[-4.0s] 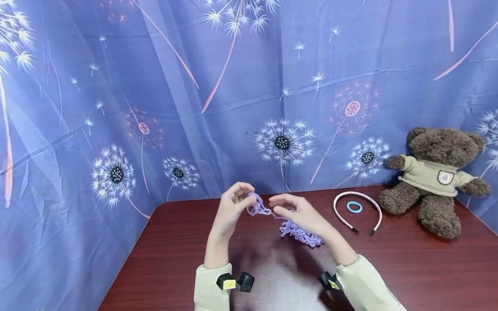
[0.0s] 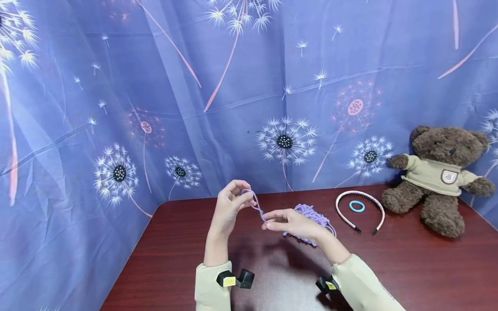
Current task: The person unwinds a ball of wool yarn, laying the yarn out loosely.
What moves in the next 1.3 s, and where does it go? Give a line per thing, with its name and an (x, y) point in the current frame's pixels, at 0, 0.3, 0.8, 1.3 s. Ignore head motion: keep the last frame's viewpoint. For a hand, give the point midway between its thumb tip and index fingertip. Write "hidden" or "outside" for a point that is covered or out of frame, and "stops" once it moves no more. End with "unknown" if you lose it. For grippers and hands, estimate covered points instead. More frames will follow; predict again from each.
purple wool yarn: (307, 216) (304, 230) (305, 224) (306, 224)
left hand: (253, 191) (250, 190) (247, 189) (243, 189)
right hand: (268, 221) (273, 221) (294, 196) (311, 184)

